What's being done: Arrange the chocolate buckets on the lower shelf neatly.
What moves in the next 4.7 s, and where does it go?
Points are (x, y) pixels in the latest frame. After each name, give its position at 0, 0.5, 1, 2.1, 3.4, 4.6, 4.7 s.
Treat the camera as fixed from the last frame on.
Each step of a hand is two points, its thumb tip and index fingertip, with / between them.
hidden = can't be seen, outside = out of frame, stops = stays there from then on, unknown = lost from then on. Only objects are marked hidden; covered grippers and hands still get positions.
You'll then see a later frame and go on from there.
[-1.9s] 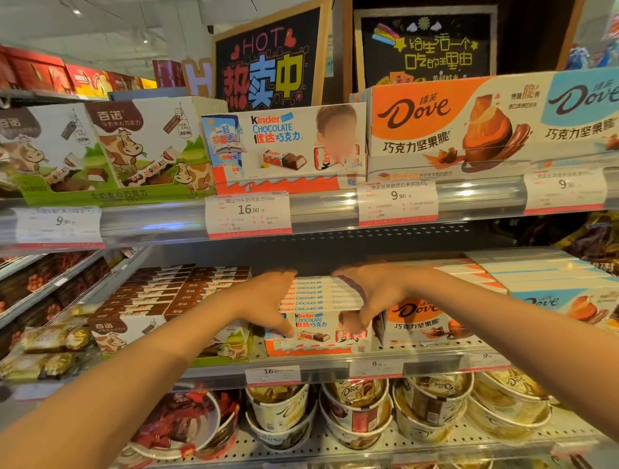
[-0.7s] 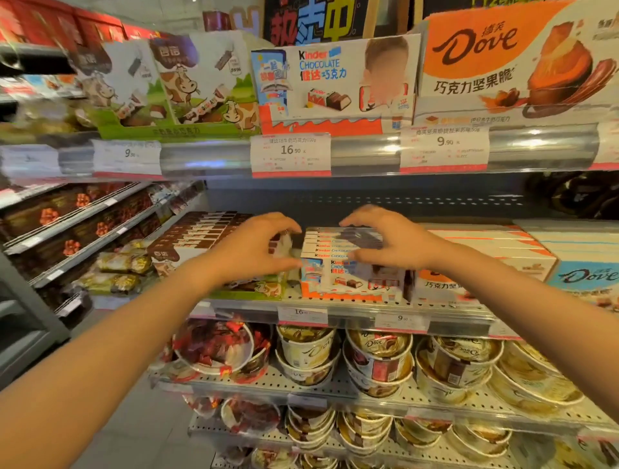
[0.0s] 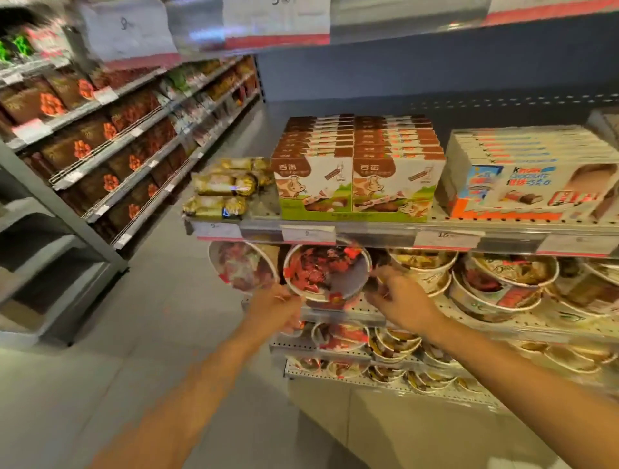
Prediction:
dark brown wafer tub: (327, 272) (324, 269) (327, 264) (329, 263) (328, 264) (329, 259) (327, 258)
cream and red wafer tub: (242, 266) (242, 266) (242, 266) (251, 266) (255, 260) (258, 254) (255, 253)
left hand: (302, 300)/(298, 303) (307, 288)/(306, 289) (298, 291)/(298, 294) (238, 269)/(231, 246) (266, 274)/(233, 239) (273, 275)/(239, 250) (271, 276)/(240, 252)
right hand: (364, 292)/(366, 276) (349, 282)/(356, 277) (362, 249)/(361, 254) (370, 253)/(366, 245) (341, 272)/(349, 243) (336, 265)/(349, 243) (338, 260)/(347, 239)

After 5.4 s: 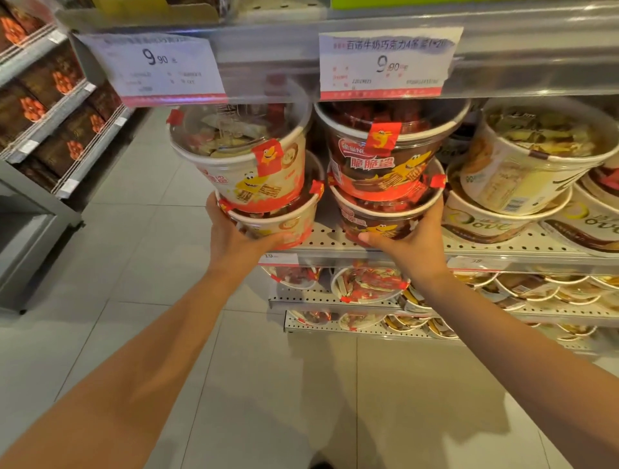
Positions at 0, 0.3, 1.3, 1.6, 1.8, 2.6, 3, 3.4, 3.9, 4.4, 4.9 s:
dark brown wafer tub: (387, 150) (387, 150) (390, 148) (410, 149) (407, 152) (393, 153) stops
cream and red wafer tub: (244, 155) (244, 155) (249, 154) (263, 152) (261, 153) (253, 154) (245, 168) stops
dark brown wafer tub: (383, 215) (384, 211) (367, 215) stops
cream and red wafer tub: (276, 220) (278, 216) (289, 216) stops
yellow and white Dove tub: (537, 157) (537, 157) (537, 157) (537, 157) (537, 157) (537, 157) (537, 157) (537, 157) (524, 156) (521, 159) (519, 157)
pink and white Dove tub: (605, 184) (605, 184) (605, 184) (605, 184) (605, 184) (605, 184) (605, 184) (605, 184) outside outside outside
left hand: (291, 234)/(235, 188) (298, 231)/(243, 189) (290, 181)/(241, 137) (303, 180)/(249, 140) (305, 187)/(239, 147) (297, 188)/(231, 154) (361, 226)/(285, 203) (566, 210)/(462, 192) (570, 176)/(459, 153) (541, 202)/(463, 159) (565, 189)/(450, 163)
right hand: (359, 235)/(421, 179) (356, 231)/(418, 179) (358, 175)/(453, 118) (370, 184)/(456, 138) (364, 191)/(458, 140) (354, 190)/(439, 145) (434, 220)/(501, 172) outside outside outside outside

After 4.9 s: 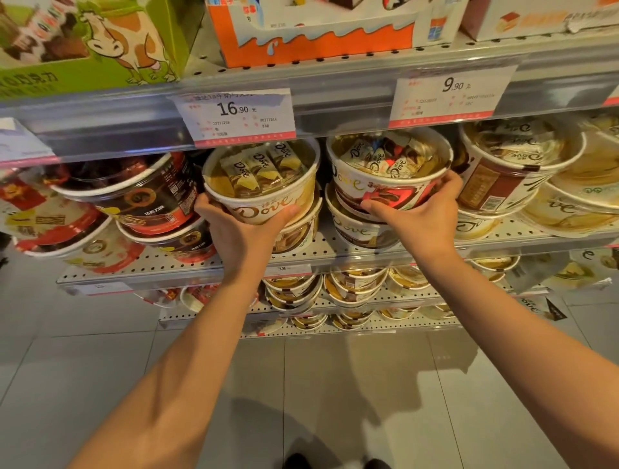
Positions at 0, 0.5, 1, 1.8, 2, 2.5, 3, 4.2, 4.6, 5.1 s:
brown and white Dove tub: (515, 164) (515, 164) (515, 164) (515, 164) (515, 164) (515, 164) (515, 164) (515, 164) (515, 164) (497, 158)
left hand: (296, 206)/(212, 191) (304, 203)/(212, 185) (298, 200)/(218, 174) (265, 226)/(230, 221) (270, 230)/(238, 222) (267, 228)/(247, 230) (301, 203)/(209, 182) (375, 218)/(312, 236) (541, 206)/(452, 213) (566, 163)/(443, 162)
right hand: (365, 202)/(430, 168) (347, 199)/(445, 157) (362, 196)/(431, 154) (403, 213)/(416, 199) (403, 213)/(406, 201) (403, 211)/(401, 199) (338, 198)/(444, 166) (456, 227)/(517, 181) outside (596, 166)/outside

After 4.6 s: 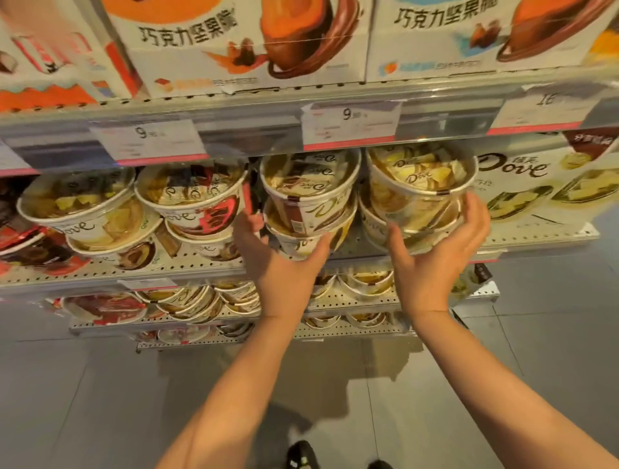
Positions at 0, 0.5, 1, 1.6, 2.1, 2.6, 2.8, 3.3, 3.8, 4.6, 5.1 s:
left hand: (326, 232)/(280, 234) (354, 192)/(270, 186) (323, 217)/(270, 186) (343, 199)/(262, 192) (347, 198)/(263, 183) (347, 207)/(271, 174) (350, 206)/(271, 174) (335, 227)/(263, 207) (319, 230)/(267, 202) (343, 201)/(280, 170) (347, 197)/(271, 172)
right hand: (394, 220)/(461, 198) (377, 196)/(475, 159) (409, 212)/(455, 168) (403, 200)/(475, 162) (396, 208)/(460, 166) (401, 208)/(465, 161) (403, 210)/(462, 157) (423, 217)/(456, 182) (433, 216)/(447, 176) (393, 211)/(465, 164) (389, 213)/(461, 166)

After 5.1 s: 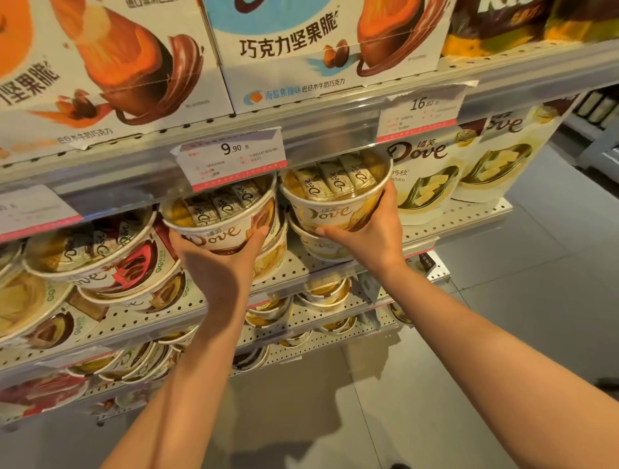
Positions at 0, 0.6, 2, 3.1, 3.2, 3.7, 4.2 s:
brown and white Dove tub: (222, 218) (238, 213) stops
white and yellow Dove pouch: (426, 174) (426, 174) (416, 171) (415, 162) stops
white and yellow Dove pouch: (503, 153) (503, 153) (487, 153) (486, 136) (485, 136) (482, 130) (482, 130)
left hand: (267, 222)/(186, 210) (375, 238)/(323, 229) (454, 190)/(375, 189) (441, 207)/(387, 184) (440, 206)/(387, 185) (450, 215)/(384, 194) (402, 280)/(384, 280)
right hand: (315, 229)/(374, 170) (492, 200)/(508, 164) (485, 186)/(479, 175) (472, 196)/(476, 169) (474, 197)/(476, 169) (494, 206)/(537, 164) (421, 281)/(434, 252)

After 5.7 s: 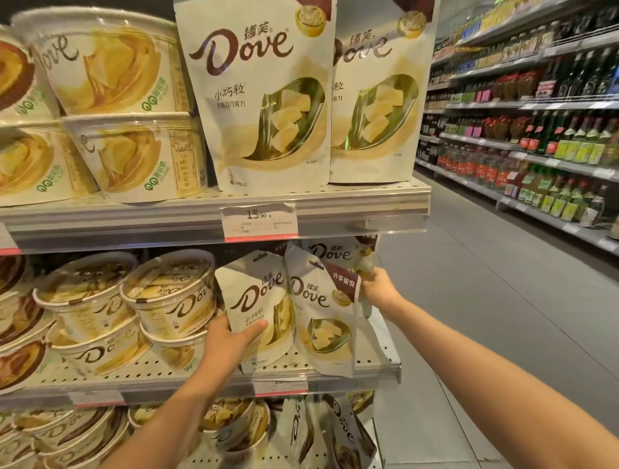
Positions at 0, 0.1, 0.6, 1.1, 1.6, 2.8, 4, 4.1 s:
white and yellow Dove pouch: (257, 308) (257, 307) (254, 307) (254, 303) (266, 303) (262, 300) (254, 277) (254, 277)
white and yellow Dove pouch: (324, 311) (324, 311) (324, 311) (326, 305) (346, 299) (346, 295) (348, 270) (348, 270)
left hand: (266, 324)/(261, 306) (266, 325)/(261, 309) (266, 327)/(260, 309) (271, 337)/(257, 310) (272, 349)/(260, 318) (268, 357)/(252, 328) (285, 393)/(278, 385) (284, 393)/(279, 383)
right hand: (354, 281)/(348, 275) (351, 276)/(348, 273) (374, 281)/(383, 257) (323, 341)/(336, 301) (360, 322)/(360, 302) (340, 339)/(380, 294) (362, 401)/(363, 399) (364, 399)/(364, 395)

